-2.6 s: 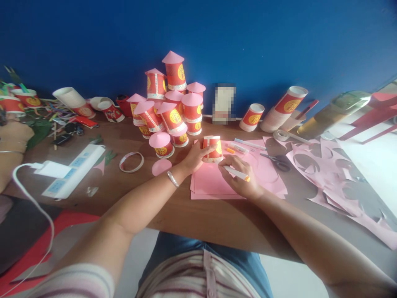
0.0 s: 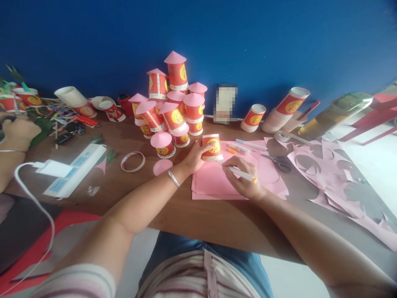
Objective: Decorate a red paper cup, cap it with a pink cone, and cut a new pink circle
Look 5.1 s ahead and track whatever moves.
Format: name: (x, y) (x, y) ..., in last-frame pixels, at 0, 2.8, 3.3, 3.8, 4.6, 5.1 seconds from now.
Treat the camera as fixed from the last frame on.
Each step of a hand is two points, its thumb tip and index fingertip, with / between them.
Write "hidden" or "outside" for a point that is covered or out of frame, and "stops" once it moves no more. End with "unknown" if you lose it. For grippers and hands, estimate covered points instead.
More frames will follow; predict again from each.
red paper cup: (212, 147) (211, 147) hidden hidden (218, 151) (220, 170)
white marker with orange end: (242, 174) (240, 175) (242, 172) (244, 170) (250, 151) (233, 150)
right hand: (225, 167)/(224, 169) (223, 170)/(222, 172) (226, 166)/(225, 168) (228, 164)/(227, 166) (244, 145)/(239, 138) (237, 157)/(227, 153)

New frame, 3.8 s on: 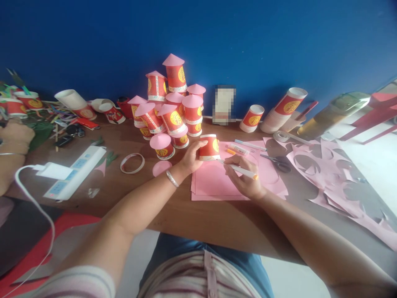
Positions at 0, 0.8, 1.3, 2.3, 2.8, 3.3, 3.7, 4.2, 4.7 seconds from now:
red paper cup: hidden (217, 152) (218, 171) stops
white marker with orange end: (243, 171) (249, 151) (232, 151) (232, 152) (240, 159) (245, 155) (240, 154) (230, 151) (233, 149)
orange marker cap: (231, 151) (231, 151) (227, 150) (219, 148) (216, 150) (218, 151) (216, 153) (214, 151) (221, 142)
right hand: (226, 165)/(225, 167) (242, 146)/(238, 139) (236, 157)/(226, 154) (225, 152)/(220, 150) (229, 153)/(231, 159) (234, 149)/(235, 156) (230, 148)/(231, 155) (234, 145)/(239, 156) (246, 145)/(242, 143)

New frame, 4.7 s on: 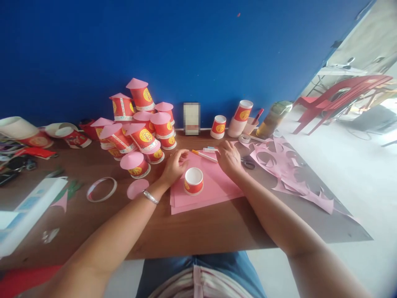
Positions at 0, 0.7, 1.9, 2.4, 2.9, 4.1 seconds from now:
white marker with blue-grey end: (212, 149) (212, 149) (214, 143) (196, 152) (198, 154) (214, 149)
left hand: (188, 160)/(188, 153) (191, 164)/(192, 161) (193, 164)/(194, 163) (192, 164)/(193, 163) (188, 163)/(191, 160) (193, 183)/(201, 163)
right hand: (217, 151)/(214, 151) (225, 145)/(223, 144) (214, 144)/(217, 144) (206, 148)/(202, 150) (206, 148)/(202, 149) (216, 140)/(211, 142)

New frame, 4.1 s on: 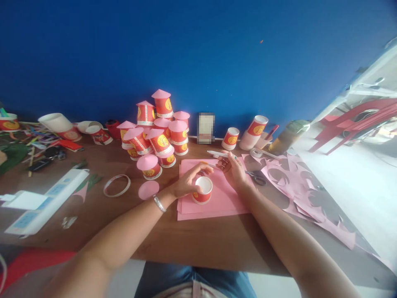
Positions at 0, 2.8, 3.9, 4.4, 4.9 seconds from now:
red paper cup: (202, 190) (194, 168) stops
white marker with blue-grey end: (228, 161) (219, 184) (220, 185) (220, 182) (221, 181)
left hand: (204, 191)/(212, 172) (198, 161)/(199, 164) stops
right hand: (228, 152)/(223, 153) (205, 179)/(208, 184) (204, 180)/(207, 185) (206, 178)/(209, 183) (206, 176)/(209, 180)

